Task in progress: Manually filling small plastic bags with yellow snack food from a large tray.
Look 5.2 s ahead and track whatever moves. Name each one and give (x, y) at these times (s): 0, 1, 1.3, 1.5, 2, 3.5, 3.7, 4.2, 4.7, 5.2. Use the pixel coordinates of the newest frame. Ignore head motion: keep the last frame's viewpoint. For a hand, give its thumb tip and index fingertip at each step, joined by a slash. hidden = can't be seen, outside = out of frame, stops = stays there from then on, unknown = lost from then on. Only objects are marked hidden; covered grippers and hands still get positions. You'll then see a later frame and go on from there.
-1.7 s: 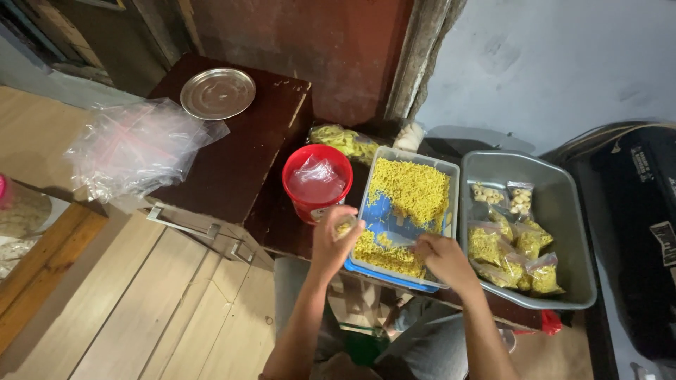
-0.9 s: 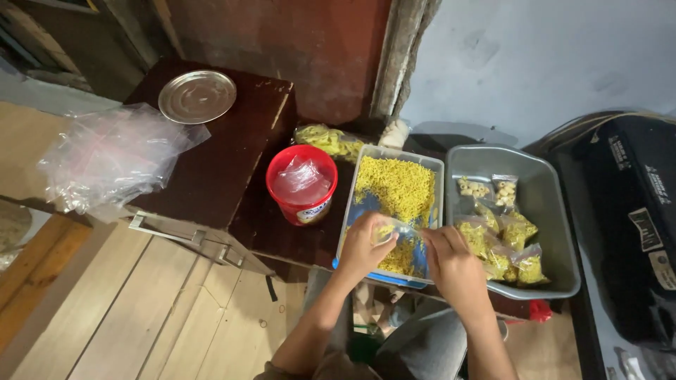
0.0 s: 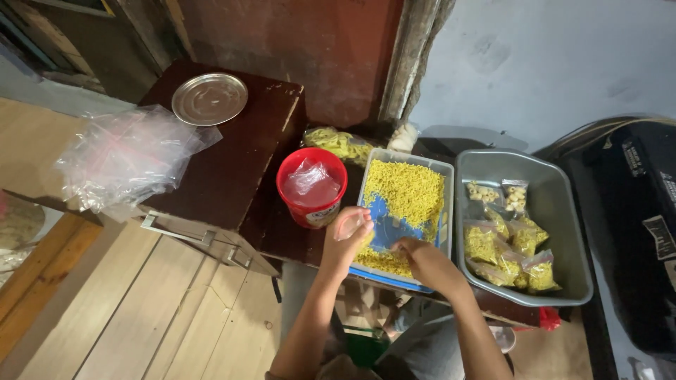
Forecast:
small clear plastic snack bag: (353, 227) (384, 239) (395, 242) (389, 240) (386, 239) (387, 238) (394, 240) (387, 239) (350, 225) (353, 223)
clear plastic scoop: (384, 249) (423, 224) (410, 230) (408, 230) (418, 229) (420, 224) (424, 224) (408, 228) (402, 240) (398, 249)
left hand: (375, 223)/(369, 213) (401, 245)/(398, 233) (412, 244)/(400, 243) (404, 243)/(396, 235) (406, 240)/(400, 228) (405, 241)/(400, 229) (410, 244)/(405, 232) (403, 242)/(398, 228) (371, 222)/(361, 213) (374, 223)/(365, 214)
right hand: (407, 254)/(392, 244) (462, 235)/(445, 230) (447, 237)/(430, 233) (445, 238)/(428, 233) (453, 241)/(439, 235) (453, 240)/(439, 232) (461, 240)/(444, 230) (442, 235)/(423, 227) (419, 245)/(412, 243) (409, 251)/(403, 251)

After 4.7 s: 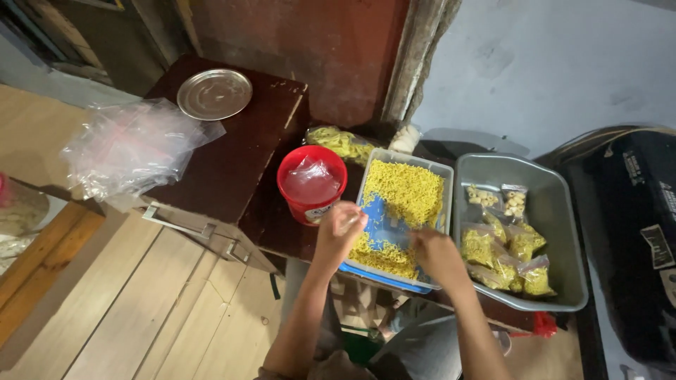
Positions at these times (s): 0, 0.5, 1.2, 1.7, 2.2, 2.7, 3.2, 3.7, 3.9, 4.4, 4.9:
small clear plastic snack bag: (348, 222) (350, 220) (371, 236) (374, 238) (360, 232) (336, 233) (332, 235) (372, 233) (396, 240) (374, 229) (353, 227)
clear plastic scoop: (399, 239) (394, 248) (422, 225) (398, 233) (428, 260) (387, 254) (401, 257) (419, 237) (426, 227) (419, 229) (392, 246)
left hand: (368, 220)/(358, 211) (371, 221)/(362, 212) (390, 242)/(388, 229) (391, 244)/(388, 230) (360, 209)/(357, 197) (322, 208)/(331, 202) (331, 217)/(337, 208) (391, 239)/(389, 224) (411, 249)/(407, 234) (393, 232)/(388, 221) (372, 229)/(367, 215)
right hand: (415, 245)/(409, 242) (405, 251)/(399, 250) (461, 242)/(444, 235) (427, 241)/(413, 234) (440, 257)/(447, 255) (399, 259)/(393, 253) (429, 256)/(419, 252) (454, 243)/(442, 234) (466, 237)/(451, 233) (442, 232)/(442, 229) (408, 257)/(400, 247)

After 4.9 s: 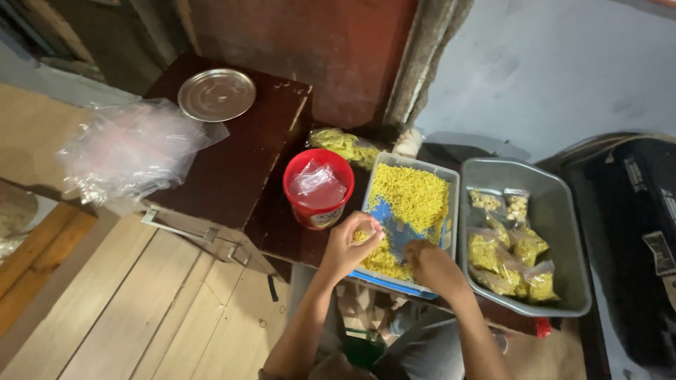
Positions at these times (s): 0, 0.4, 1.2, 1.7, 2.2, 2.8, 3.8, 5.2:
small clear plastic snack bag: (363, 234) (368, 238) (397, 248) (385, 243) (380, 238) (358, 234) (388, 243) (380, 245)
clear plastic scoop: (398, 251) (413, 251) (419, 239) (424, 230) (419, 235) (414, 240) (408, 243) (422, 248)
left hand: (382, 236)/(378, 222) (389, 240)/(385, 226) (411, 256)/(403, 242) (401, 247)/(400, 233) (401, 241)/(397, 229) (376, 233)/(370, 225) (403, 248)/(397, 238) (397, 246)/(393, 238)
right hand: (415, 263)/(407, 252) (438, 251)/(429, 249) (455, 244)/(442, 238) (455, 234)/(448, 231) (412, 262)/(404, 259) (440, 250)/(430, 246) (433, 254)/(425, 248) (453, 248)/(441, 242)

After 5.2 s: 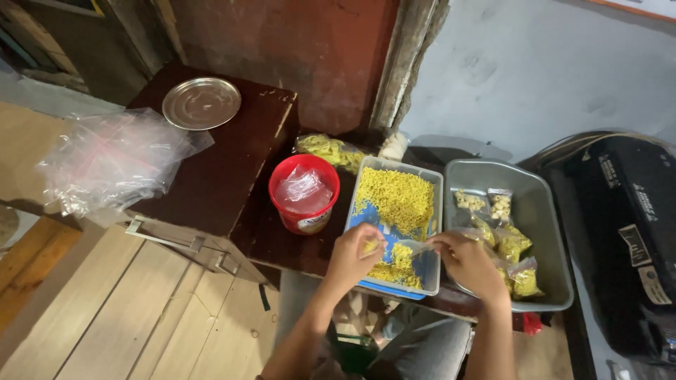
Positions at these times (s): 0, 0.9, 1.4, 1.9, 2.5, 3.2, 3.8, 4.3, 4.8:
small clear plastic snack bag: (369, 246) (360, 242) (358, 241) (343, 239) (363, 247) (374, 248) (333, 238) (357, 238) (381, 250)
clear plastic scoop: (410, 248) (402, 241) (380, 261) (376, 254) (406, 234) (404, 238) (370, 259) (400, 256) (405, 237)
left hand: (385, 246)/(381, 239) (381, 245)/(376, 238) (375, 239)/(367, 231) (364, 236)/(355, 229) (379, 248)/(377, 239) (391, 247)/(387, 245) (351, 231)/(344, 225) (374, 234)/(368, 228) (395, 260)/(389, 247)
right hand: (440, 246)/(428, 241) (430, 250)/(419, 243) (393, 261)/(383, 257) (395, 256)/(387, 253) (435, 248)/(426, 242) (429, 251)/(423, 240) (382, 259)/(374, 257) (422, 255)/(415, 253) (435, 241)/(427, 236)

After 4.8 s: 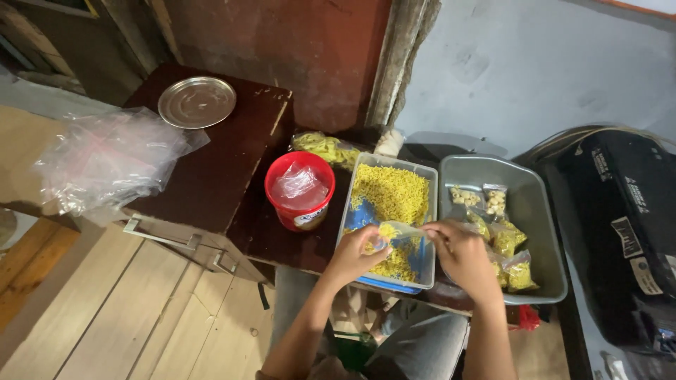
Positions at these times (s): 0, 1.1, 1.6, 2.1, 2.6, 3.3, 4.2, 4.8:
small clear plastic snack bag: (375, 244) (368, 242) (350, 236) (359, 239) (373, 244) (356, 242) stops
clear plastic scoop: (398, 230) (391, 245) (378, 252) (400, 226) (391, 237) (374, 256) (370, 258) (382, 247)
left hand: (389, 253)/(383, 240) (383, 246)/(384, 233) (361, 234)/(357, 225) (376, 244)/(371, 235) (388, 247)/(383, 234) (356, 226)/(355, 220) (361, 229)/(352, 227) (366, 230)/(357, 227)
right hand: (428, 233)/(420, 229) (403, 250)/(395, 243) (397, 256)/(383, 254) (435, 235)/(421, 228) (423, 246)/(404, 238) (387, 254)/(379, 251) (391, 252)/(378, 252) (405, 244)/(392, 242)

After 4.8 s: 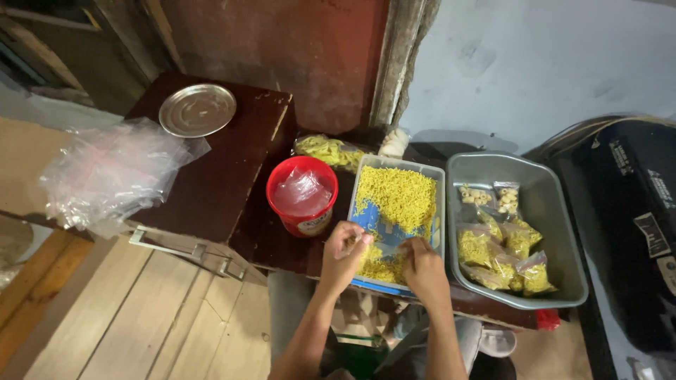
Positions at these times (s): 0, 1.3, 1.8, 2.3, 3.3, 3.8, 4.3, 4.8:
small clear plastic snack bag: (358, 246) (377, 251) (383, 254) (380, 252) (363, 252) (386, 256) (391, 252) (385, 246)
clear plastic scoop: (389, 253) (408, 233) (409, 242) (404, 249) (408, 252) (409, 237) stops
left hand: (371, 238)/(362, 234) (396, 258)/(391, 247) (402, 261)/(399, 249) (397, 257)/(394, 249) (382, 255)/(378, 245) (404, 265)/(396, 256) (408, 258)/(401, 236) (404, 254)/(400, 237)
right hand: (413, 250)/(399, 247) (449, 232)/(432, 231) (446, 246)/(428, 243) (421, 257)/(412, 250) (440, 253)/(425, 247) (445, 236)/(430, 233) (453, 243)/(434, 241) (447, 250)/(433, 242)

